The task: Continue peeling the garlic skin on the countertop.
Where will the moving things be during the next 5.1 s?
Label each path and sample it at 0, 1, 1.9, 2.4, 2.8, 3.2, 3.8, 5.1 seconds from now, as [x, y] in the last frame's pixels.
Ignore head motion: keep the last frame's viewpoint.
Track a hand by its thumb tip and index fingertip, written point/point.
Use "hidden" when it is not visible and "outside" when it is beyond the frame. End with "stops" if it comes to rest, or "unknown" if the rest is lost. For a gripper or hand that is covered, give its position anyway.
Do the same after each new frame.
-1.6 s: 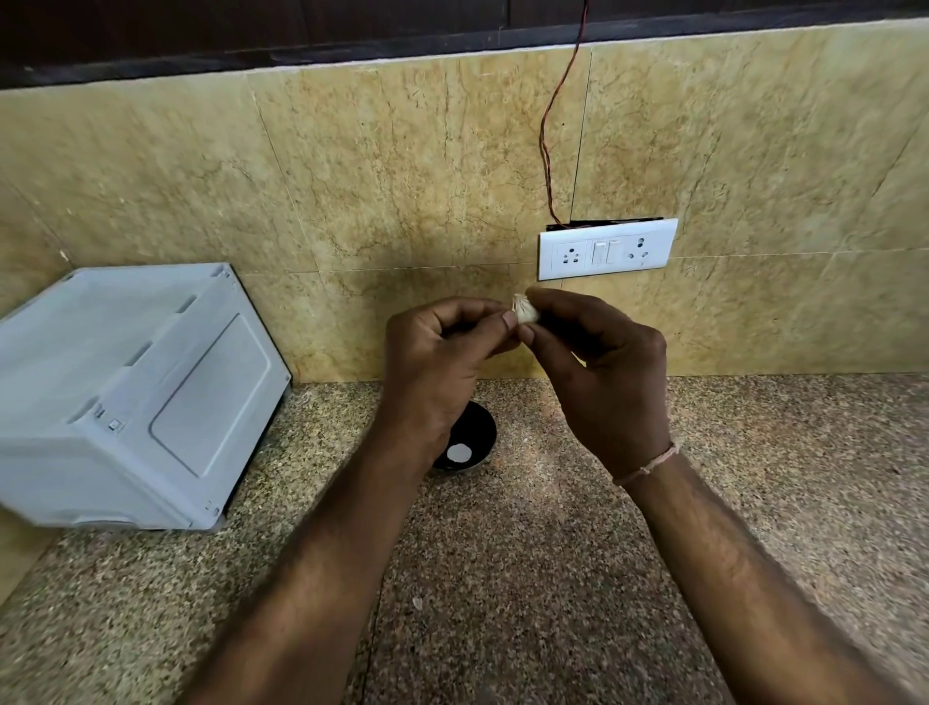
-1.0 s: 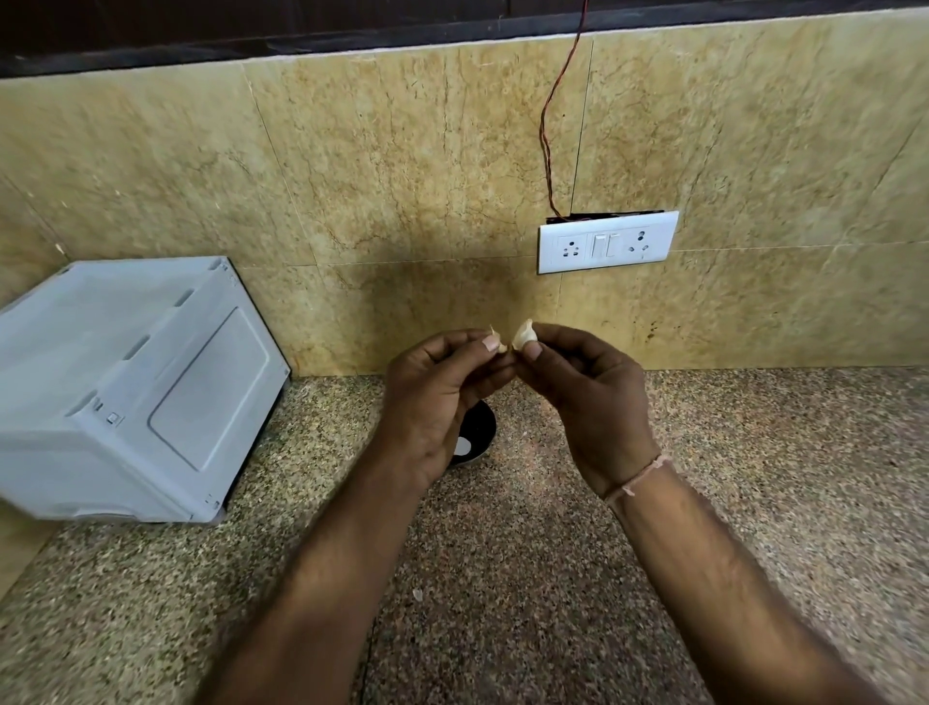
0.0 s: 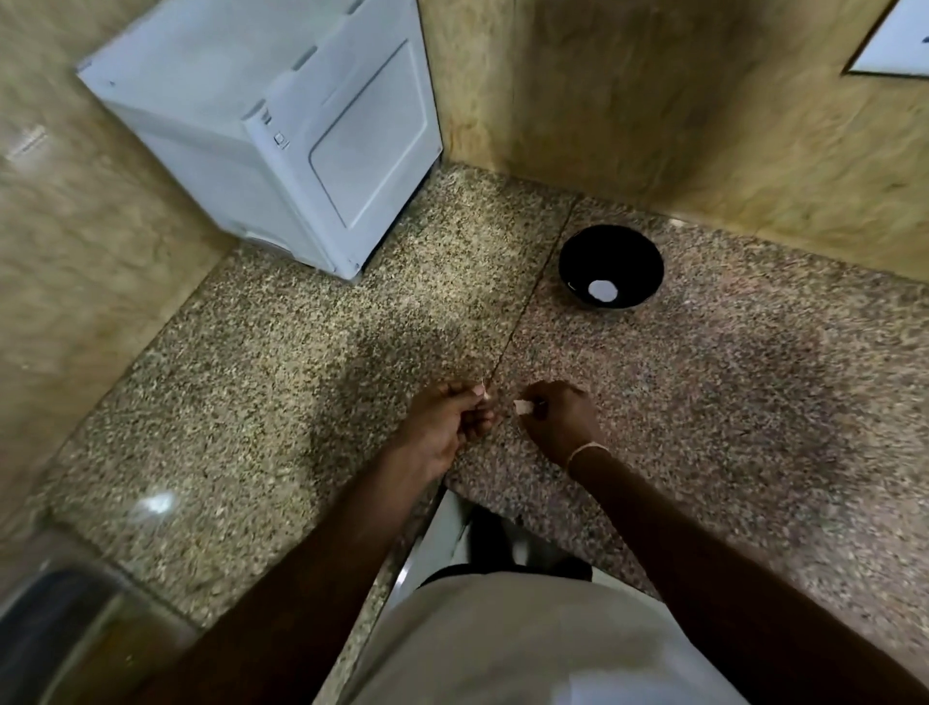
small garlic clove: [485, 392] [608, 430] [600, 431] [601, 429] [603, 430] [604, 428] [602, 429] [595, 437]
left hand: [483, 395]/[485, 396] [595, 428]/[600, 433] [590, 434]/[585, 450] [595, 429]/[592, 447] [590, 430]/[594, 448] [592, 432]/[594, 446] [593, 432]/[591, 447] [590, 442]/[594, 443]
right hand: [525, 413]/[524, 401] [625, 435]/[617, 418] [620, 431]/[614, 422] [623, 431]/[617, 429] [625, 431]/[618, 429] [624, 431]/[619, 429] [621, 433]/[618, 429] [612, 441]/[610, 432]

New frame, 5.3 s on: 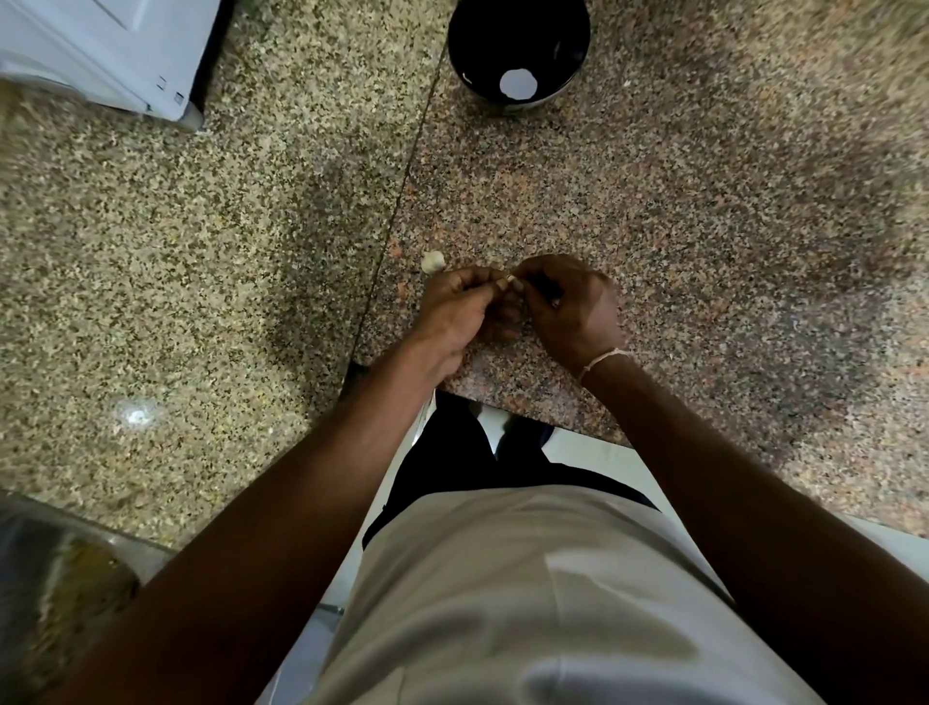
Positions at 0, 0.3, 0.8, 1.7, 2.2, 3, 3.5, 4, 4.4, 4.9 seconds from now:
small garlic clove: [508, 279] [501, 283] [501, 265] [507, 257] [519, 248] [521, 240] stops
left hand: [503, 289]/[509, 288] [497, 292]/[500, 288] [493, 272]/[503, 275] [497, 260]/[497, 263] [513, 249]/[511, 255] [515, 254]/[514, 250] [514, 241]/[514, 248] stops
right hand: [525, 281]/[522, 272] [519, 284]/[514, 275] [515, 268]/[510, 258] [516, 261]/[519, 251] [530, 255]/[529, 243] [530, 244]/[528, 231] [537, 245]/[531, 237] [533, 243]/[528, 233] [526, 252]/[526, 237] [539, 243]/[535, 234]

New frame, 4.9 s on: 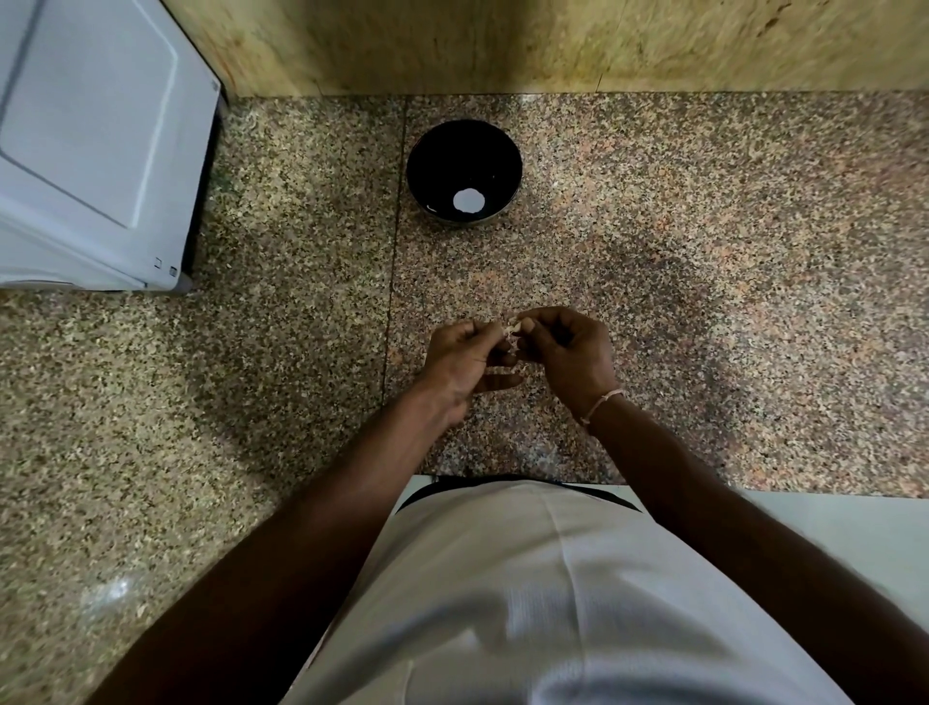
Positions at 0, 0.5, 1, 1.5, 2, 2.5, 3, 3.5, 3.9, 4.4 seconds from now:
small garlic clove: [514, 327] [530, 312] [507, 335] [508, 326] [506, 328] [506, 336] [507, 341] [509, 342] [494, 348] [477, 349]
left hand: [504, 329]/[508, 341] [497, 326]/[496, 337] [494, 340]/[497, 338] [504, 334]/[502, 332] [503, 336]/[503, 332] [502, 344]/[502, 340] [501, 351]/[503, 344] [504, 352]/[503, 341] [491, 354]/[492, 348] [472, 355]/[475, 346]
right hand: [528, 327]/[523, 320] [540, 314]/[533, 311] [517, 332]/[510, 321] [519, 332]/[514, 317] [513, 331]/[513, 320] [515, 338]/[514, 329] [516, 344]/[514, 337] [517, 351]/[525, 334] [515, 351]/[528, 337] [510, 364]/[503, 355]

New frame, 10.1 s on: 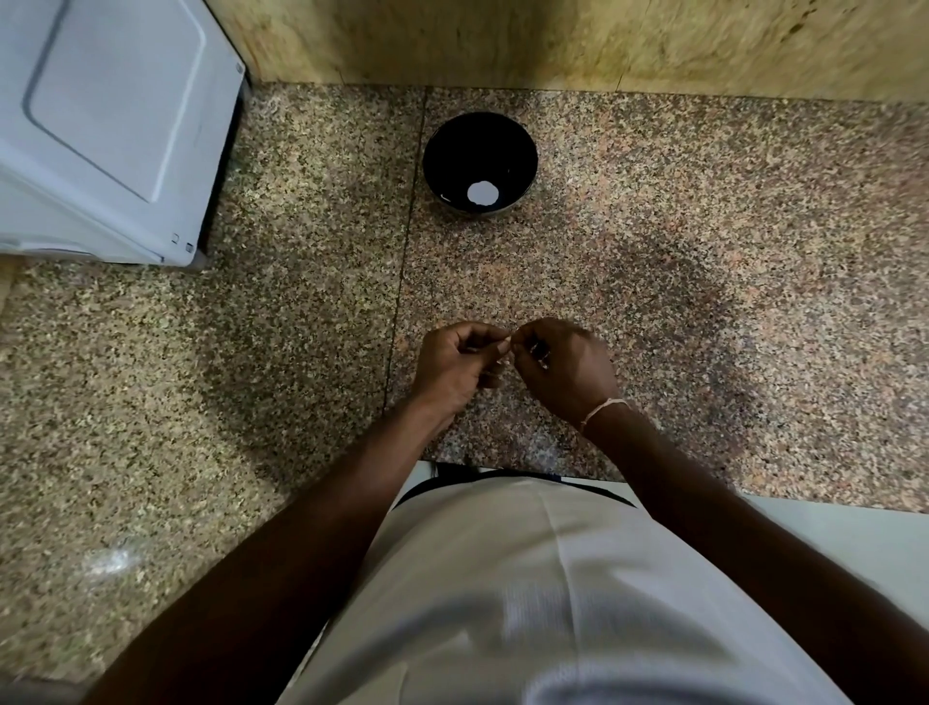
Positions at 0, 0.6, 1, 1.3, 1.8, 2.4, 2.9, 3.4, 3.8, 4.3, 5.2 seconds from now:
small garlic clove: [511, 340] [504, 341] [510, 339] [513, 339] [512, 336] [518, 333] [511, 337] [511, 334] [501, 332] [491, 340] [485, 320]
left hand: [506, 348]/[506, 339] [502, 348]/[499, 340] [507, 346]/[503, 338] [510, 344]/[506, 336] [507, 338]/[502, 333] [506, 343]/[501, 337] [499, 332]/[509, 331] [511, 337]/[506, 327] [498, 340]/[501, 328] [485, 344]/[497, 336] [461, 342]/[456, 344]
right hand: [519, 347]/[518, 345] [514, 346]/[510, 335] [517, 347]/[513, 331] [521, 346]/[521, 336] [517, 341]/[515, 326] [525, 332]/[524, 324] [521, 335]/[521, 330] [521, 332]/[524, 337] [528, 331]/[523, 338] [528, 338]/[514, 328] [491, 301]/[494, 305]

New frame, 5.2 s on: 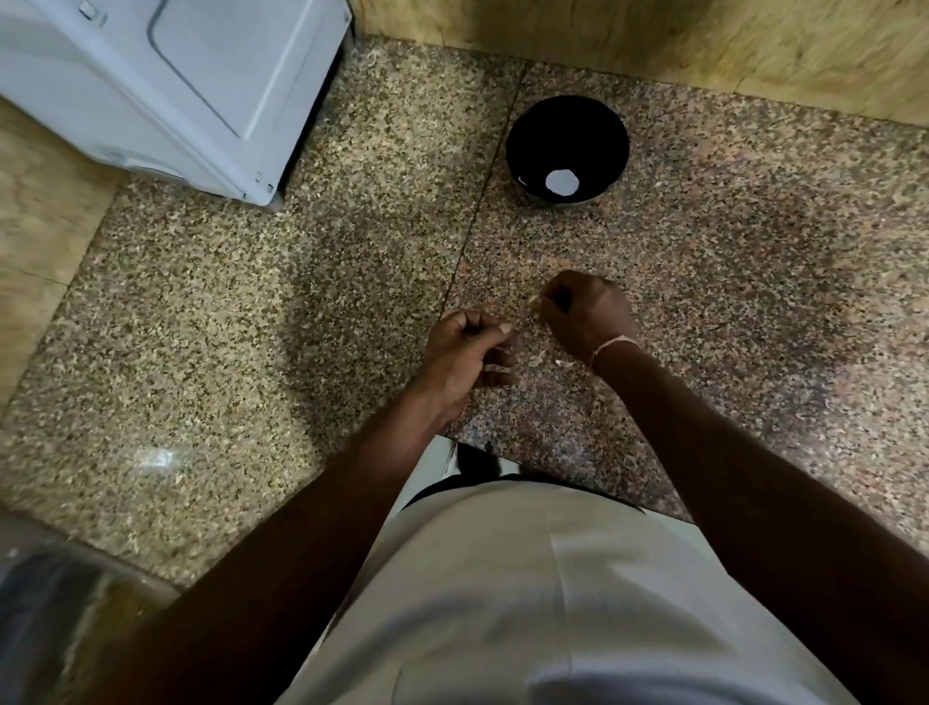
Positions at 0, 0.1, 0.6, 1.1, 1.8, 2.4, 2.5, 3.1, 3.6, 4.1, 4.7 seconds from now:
left hand: [507, 332]/[502, 332] [505, 337]/[498, 337] [521, 359]/[522, 353] [537, 363]/[546, 346] [524, 374]/[536, 360] [522, 379]/[532, 360] [519, 376]/[528, 359] [523, 377]/[532, 363] [539, 352]/[536, 330] [557, 344]/[565, 346] [554, 366]/[571, 357]
right hand: [546, 296]/[549, 300] [544, 291]/[549, 297] [585, 349]/[581, 344] [583, 370]/[571, 367] [587, 379]/[564, 348] [562, 377]/[545, 354] [556, 375]/[544, 366] [587, 349]/[577, 341] [604, 364]/[611, 357] [616, 374]/[625, 365] [619, 383]/[625, 372]

